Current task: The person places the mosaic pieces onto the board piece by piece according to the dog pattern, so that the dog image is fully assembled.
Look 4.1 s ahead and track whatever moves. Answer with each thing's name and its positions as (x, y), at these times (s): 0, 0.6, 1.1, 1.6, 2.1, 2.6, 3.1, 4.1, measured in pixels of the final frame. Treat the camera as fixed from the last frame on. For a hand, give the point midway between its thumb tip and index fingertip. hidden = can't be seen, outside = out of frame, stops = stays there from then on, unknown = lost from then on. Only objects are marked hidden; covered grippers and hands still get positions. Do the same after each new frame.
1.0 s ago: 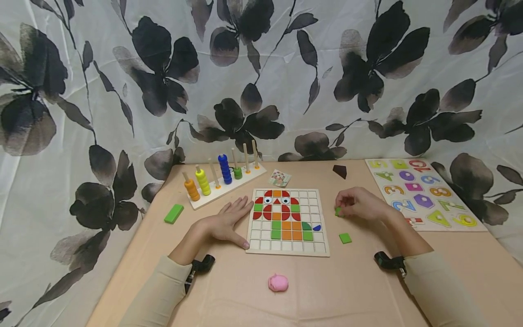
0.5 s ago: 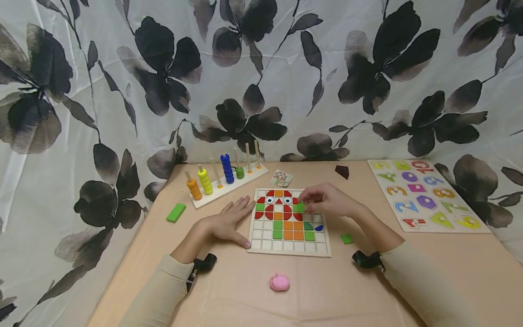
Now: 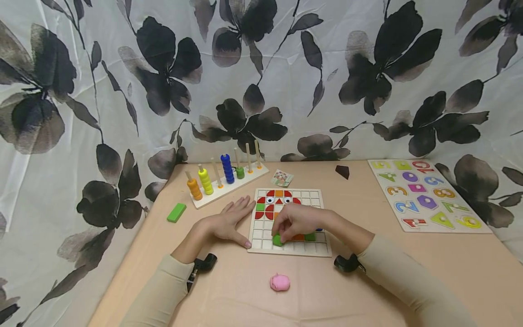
small green square mosaic tile: (347, 238) (347, 238) (347, 238) (347, 238) (347, 238) (341, 222) (331, 207) (312, 243)
right hand: (275, 241) (274, 245) (273, 245) (315, 214) (345, 238) (340, 225) (332, 207) (309, 243)

